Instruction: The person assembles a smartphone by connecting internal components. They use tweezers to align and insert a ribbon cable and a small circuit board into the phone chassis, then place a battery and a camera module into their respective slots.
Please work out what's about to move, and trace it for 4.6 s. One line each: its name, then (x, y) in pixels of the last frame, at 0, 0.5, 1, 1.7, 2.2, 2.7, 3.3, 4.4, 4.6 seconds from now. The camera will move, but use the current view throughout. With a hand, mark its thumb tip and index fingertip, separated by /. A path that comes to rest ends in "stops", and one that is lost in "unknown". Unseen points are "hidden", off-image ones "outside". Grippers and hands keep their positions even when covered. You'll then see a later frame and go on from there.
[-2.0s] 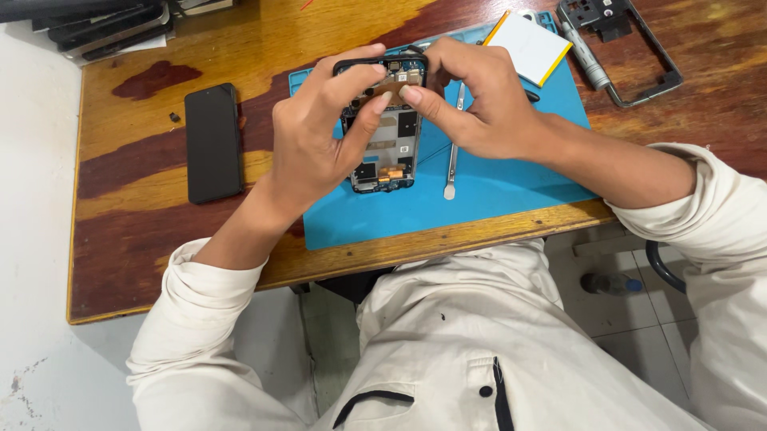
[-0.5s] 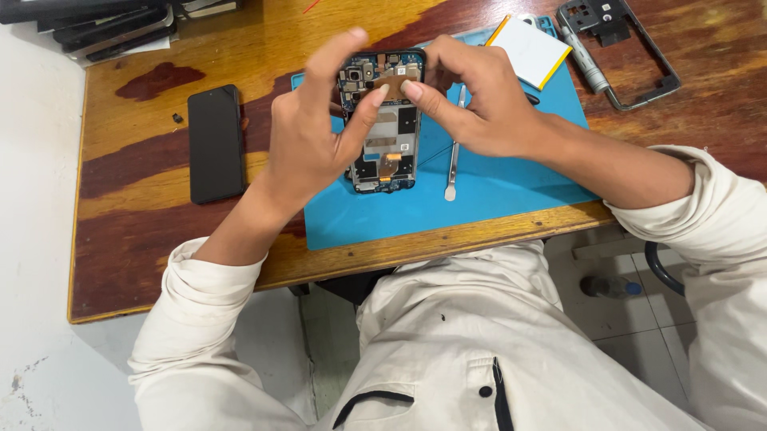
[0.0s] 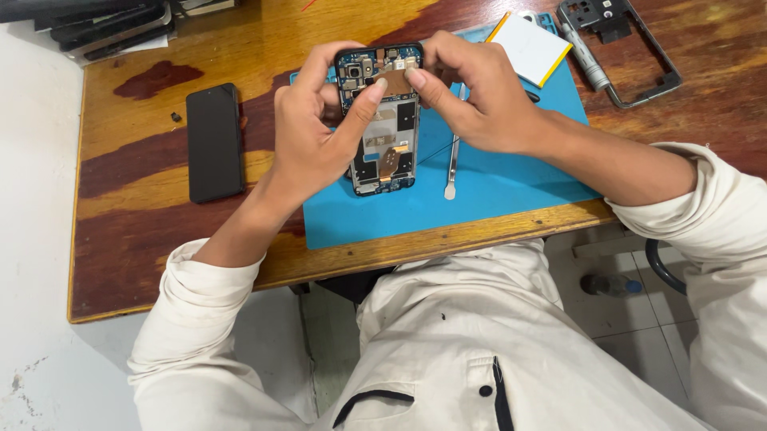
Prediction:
open smartphone chassis: (381, 120) (381, 118) (385, 112) (387, 114) (394, 118) (395, 119) (395, 119) (369, 91) (371, 91)
left hand: (380, 86)/(367, 55) (392, 100)/(367, 44) (392, 125)/(346, 25) (391, 105)/(380, 53) (399, 111)/(384, 57) (401, 112)/(385, 58) (402, 109)/(384, 60) (376, 90)/(346, 59) (382, 97)/(343, 48)
right hand: (412, 78)/(430, 82) (420, 67)/(428, 77) (423, 47)/(423, 61) (411, 83)/(423, 66) (407, 95)/(422, 69) (404, 96)/(417, 66) (402, 93)/(408, 67) (398, 157)/(366, 77) (399, 158)/(368, 75)

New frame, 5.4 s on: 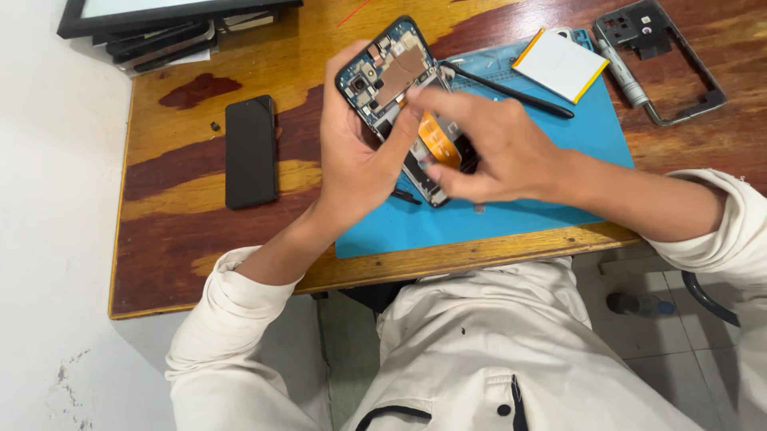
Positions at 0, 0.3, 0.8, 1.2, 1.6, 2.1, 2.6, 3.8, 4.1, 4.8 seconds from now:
open smartphone chassis: (405, 110) (402, 101) (399, 113) (407, 116) (391, 99) (382, 94) (381, 96) (382, 98) (385, 100) (391, 103)
left hand: (415, 104)/(378, 57) (407, 93)/(376, 55) (393, 82)/(368, 50) (397, 85)/(379, 55) (368, 64)/(357, 39) (357, 57)/(346, 35) (357, 59)/(347, 36) (360, 61)/(347, 37) (364, 64)/(349, 41) (372, 69)/(357, 42)
right hand: (431, 171)/(418, 86) (436, 121)/(437, 95) (440, 180)/(439, 177) (443, 188)/(447, 185) (445, 137)/(446, 152) (454, 157)/(444, 168) (468, 142)/(446, 168) (454, 153)/(450, 171) (454, 156)/(450, 171) (439, 165)/(456, 180)

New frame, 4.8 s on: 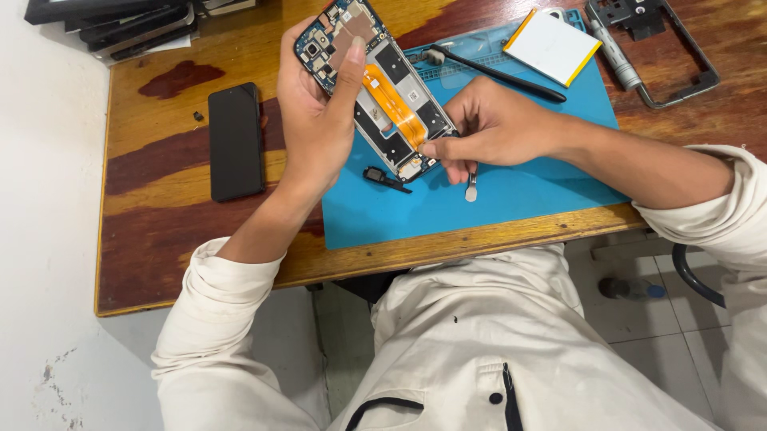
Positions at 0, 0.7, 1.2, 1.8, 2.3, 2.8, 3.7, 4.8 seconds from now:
open smartphone chassis: (379, 89) (378, 85) (382, 83) (384, 78) (380, 81) (334, 49) (360, 85) (404, 88)
white battery with yellow edges: (551, 47) (551, 47) (551, 47) (551, 47) (551, 47) (544, 44) (525, 18) (464, 51)
left hand: (358, 52)/(341, 24) (357, 54)/(343, 31) (360, 53)/(345, 20) (310, 49)/(359, 20) (313, 60)/(382, 36) (264, 36)/outside (267, 41)/(376, 16) (379, 106)/(396, 36)
right hand: (429, 153)/(447, 167) (423, 130)/(444, 156) (422, 138)/(437, 153) (427, 109)/(440, 143) (451, 53)/(466, 85) (523, 80)/(554, 25) outside (452, 78)/outside

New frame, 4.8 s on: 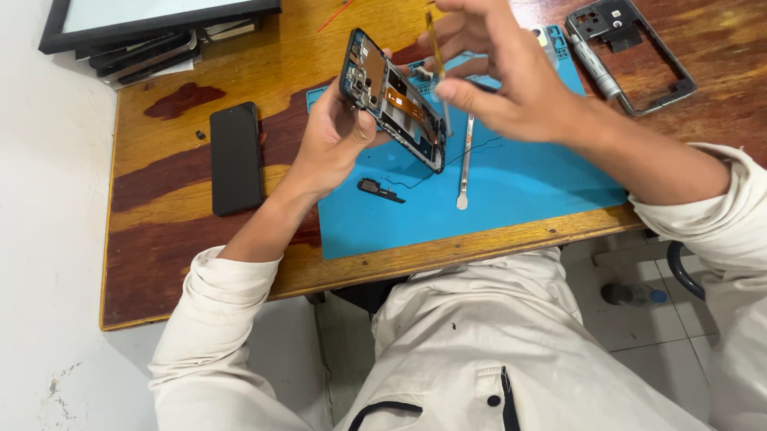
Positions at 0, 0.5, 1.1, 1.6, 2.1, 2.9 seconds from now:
white battery with yellow edges: (440, 69) (422, 102) (419, 107) stops
right hand: (439, 93)/(443, 16) (419, 132)/(411, 45) (407, 138)/(405, 61) (408, 137)/(407, 62) (415, 129)/(411, 58) (410, 138)/(407, 61)

